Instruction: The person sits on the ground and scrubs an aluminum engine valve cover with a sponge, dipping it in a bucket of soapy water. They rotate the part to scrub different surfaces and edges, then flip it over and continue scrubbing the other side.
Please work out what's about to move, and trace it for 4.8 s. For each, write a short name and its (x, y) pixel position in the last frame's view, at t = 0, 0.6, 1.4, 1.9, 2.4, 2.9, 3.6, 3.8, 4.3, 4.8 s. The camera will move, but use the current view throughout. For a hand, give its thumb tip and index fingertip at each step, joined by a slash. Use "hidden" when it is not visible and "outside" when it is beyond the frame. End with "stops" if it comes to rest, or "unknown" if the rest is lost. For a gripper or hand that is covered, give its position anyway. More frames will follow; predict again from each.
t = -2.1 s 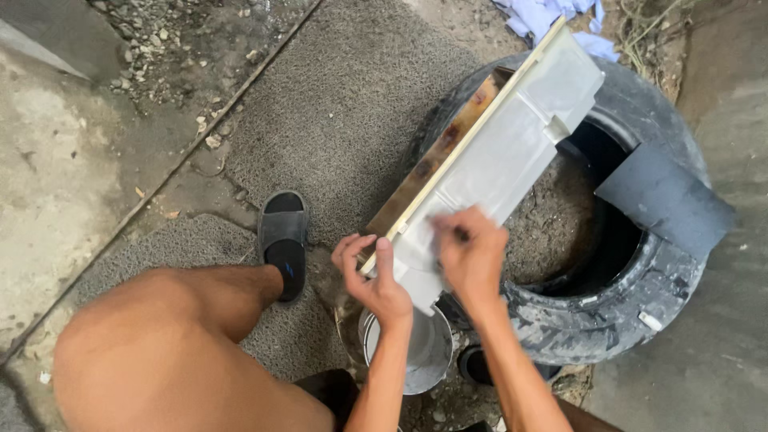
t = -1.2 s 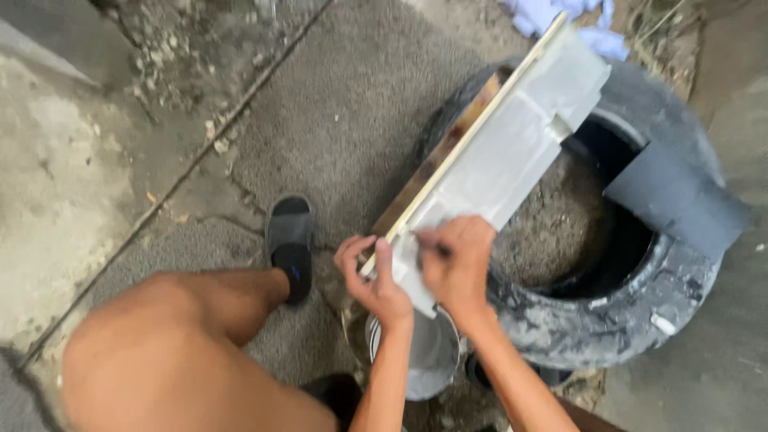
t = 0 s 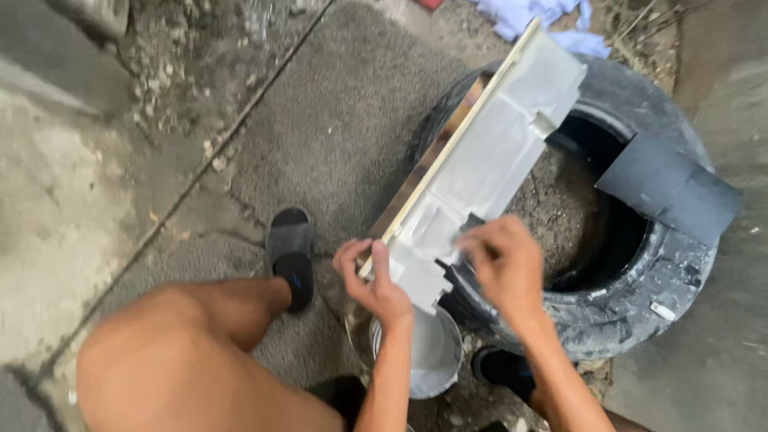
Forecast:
small yellow and black scrubbing sponge: (473, 228) (464, 235) (450, 242) (431, 248) (475, 194) (437, 240) (440, 243) (458, 219) (414, 245) (415, 247)
right hand: (464, 242)/(459, 239) (440, 228)/(435, 228) (430, 232)/(437, 243) (420, 231)/(434, 232) (453, 194)/(460, 205) (419, 245)/(417, 236) (435, 232)/(432, 228) (439, 228)/(436, 222) (415, 236)/(414, 226) (421, 236)/(416, 224)

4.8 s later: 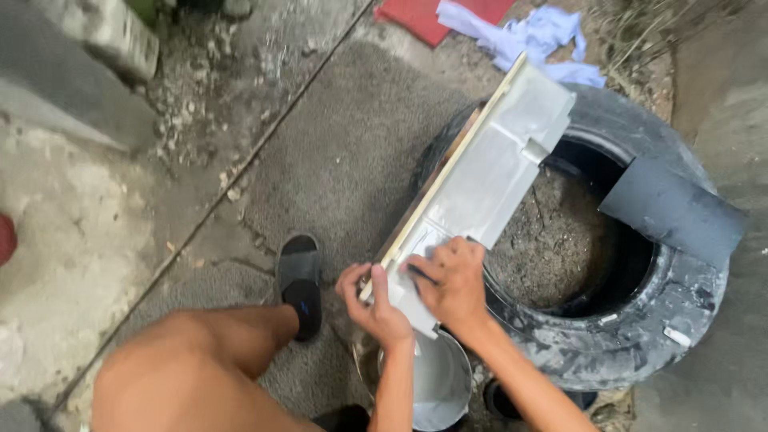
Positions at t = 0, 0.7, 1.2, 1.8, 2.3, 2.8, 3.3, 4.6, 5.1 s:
aluminum engine valve cover: (472, 193) (473, 191) (475, 194) (461, 198) (447, 198) (449, 199) (458, 197) stops
small yellow and black scrubbing sponge: (420, 272) (414, 279) (492, 194) (437, 233) (481, 201) (490, 175) (467, 215) (508, 149) (447, 205)
left hand: (380, 270)/(373, 271) (379, 269)/(372, 269) (382, 270)/(376, 271) (367, 265)/(361, 267) (359, 262)/(352, 262) (357, 261)/(347, 259) (365, 267)/(354, 266) (375, 277)/(362, 275) (366, 274)/(353, 271)
right hand: (426, 262)/(420, 250) (422, 256)/(432, 258) (468, 195)/(470, 199) (439, 220)/(439, 216) (467, 190)/(474, 189) (479, 173)/(479, 172) (461, 214)/(459, 209) (492, 157)/(487, 154) (452, 183)/(451, 191)

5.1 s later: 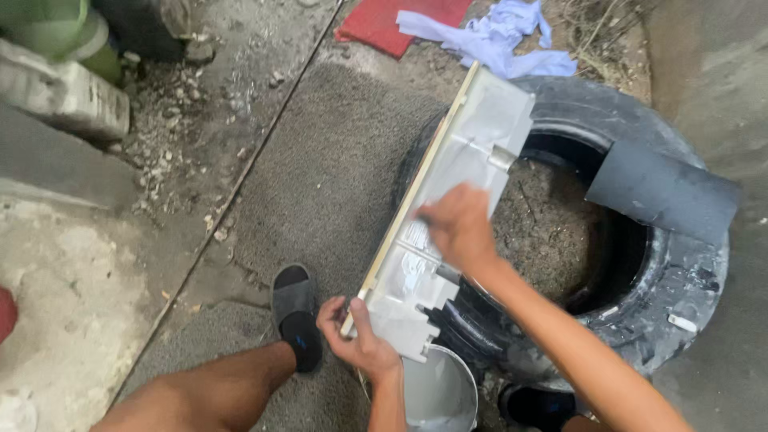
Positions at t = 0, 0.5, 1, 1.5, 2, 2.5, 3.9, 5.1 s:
aluminum engine valve cover: (442, 209) (442, 203) (446, 203) (447, 206) (451, 209) (429, 203) (436, 224) (429, 256)
small yellow and black scrubbing sponge: (426, 220) (418, 223) (464, 171) (434, 251) (482, 169) (490, 178) (469, 268) hidden
left hand: (354, 301)/(343, 298) (351, 304)/(341, 302) (356, 302)/(345, 300) (362, 297)/(350, 296) (405, 282)/(371, 258) (458, 255)/(409, 189) (379, 260)/(432, 179) (364, 252)/(430, 202)
right hand: (428, 197)/(428, 205) (427, 223)/(416, 214) (443, 178)/(450, 179) (444, 226)/(438, 224) (469, 171)/(472, 167) (478, 168)/(482, 161) (466, 266)/(471, 268) (399, 376)/(396, 373)

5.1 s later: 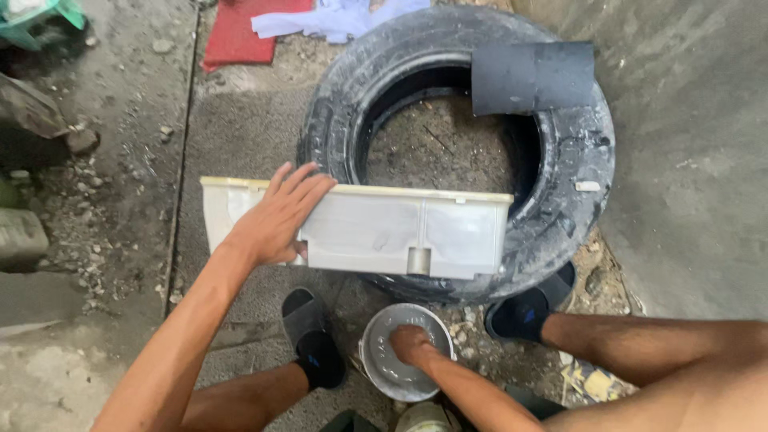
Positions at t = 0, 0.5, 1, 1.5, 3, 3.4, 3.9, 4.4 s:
aluminum engine valve cover: (355, 228) (348, 240) (355, 213) (349, 218) (353, 225) (353, 223) (352, 217) (355, 203)
small yellow and black scrubbing sponge: hidden hidden (461, 213) (462, 204) (496, 209) (502, 204) (522, 200) (515, 202)
left hand: (296, 251)/(330, 180) (377, 241)/(380, 193) (408, 191)/(387, 173) (409, 192)/(387, 182) (408, 197)/(383, 188) (410, 193)/(383, 183) (425, 187)/(390, 180) (441, 170)/(407, 167)
right hand: (400, 346)/(397, 344) (397, 338)/(394, 335) (448, 206)/(457, 205) (447, 201)/(456, 203) (474, 205)/(472, 201) (483, 206)/(479, 198) (503, 196)/(520, 197) (502, 191)/(513, 194)

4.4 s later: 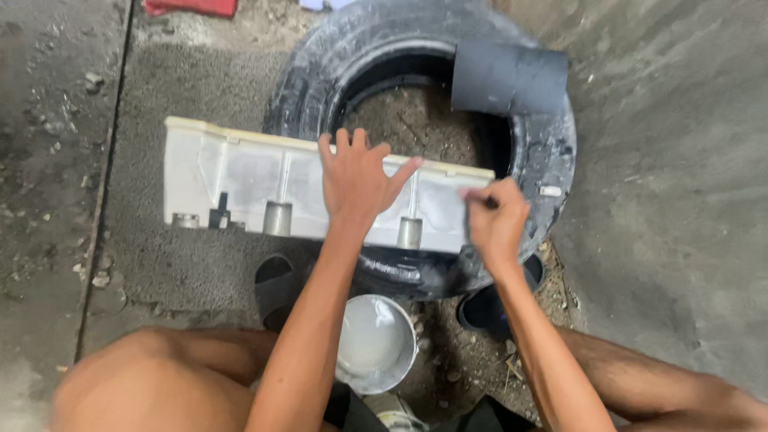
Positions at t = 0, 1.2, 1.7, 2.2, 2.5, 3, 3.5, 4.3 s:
aluminum engine valve cover: (326, 188) (321, 181) (320, 182) (325, 190) (326, 191) (321, 203) (322, 204) (325, 196)
small yellow and black scrubbing sponge: (485, 200) (490, 213) (521, 206) (503, 216) (496, 207) (456, 234) (455, 243) (482, 219)
left hand: (419, 162)/(383, 155) (417, 152)/(379, 147) (416, 154)/(377, 148) (417, 163)/(379, 158) (416, 164)/(378, 155) (405, 171)/(367, 165) (408, 174)/(369, 169) (421, 169)/(383, 164)
right hand: (474, 189)/(484, 192) (455, 207)/(467, 212) (515, 204)/(511, 193) (501, 211)/(498, 207) (478, 210)/(483, 197) (441, 229)/(447, 223) (449, 226)/(453, 221) (480, 209)/(483, 214)

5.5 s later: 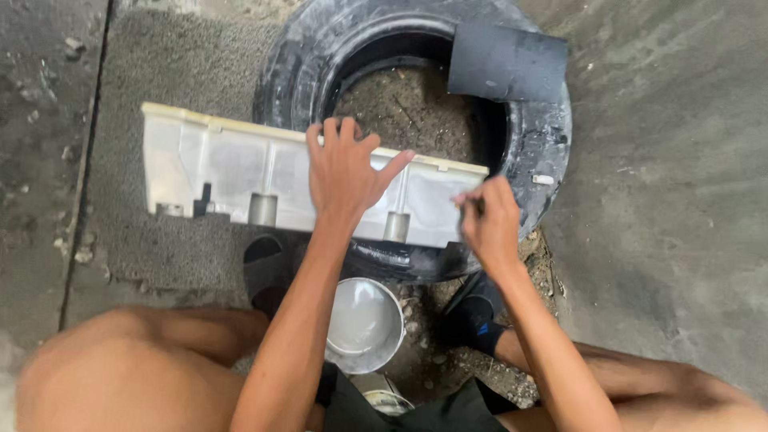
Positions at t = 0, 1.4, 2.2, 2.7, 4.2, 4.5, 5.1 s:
small yellow and black scrubbing sponge: (473, 206) (471, 179) (432, 185) (419, 179) (441, 228) (437, 228) (436, 233)
right hand: (463, 193)/(476, 200) (456, 185)/(472, 188) (417, 183)/(430, 182) (423, 181)/(424, 178) (413, 216)/(430, 215) (421, 217)/(436, 217) (419, 223)/(441, 223)

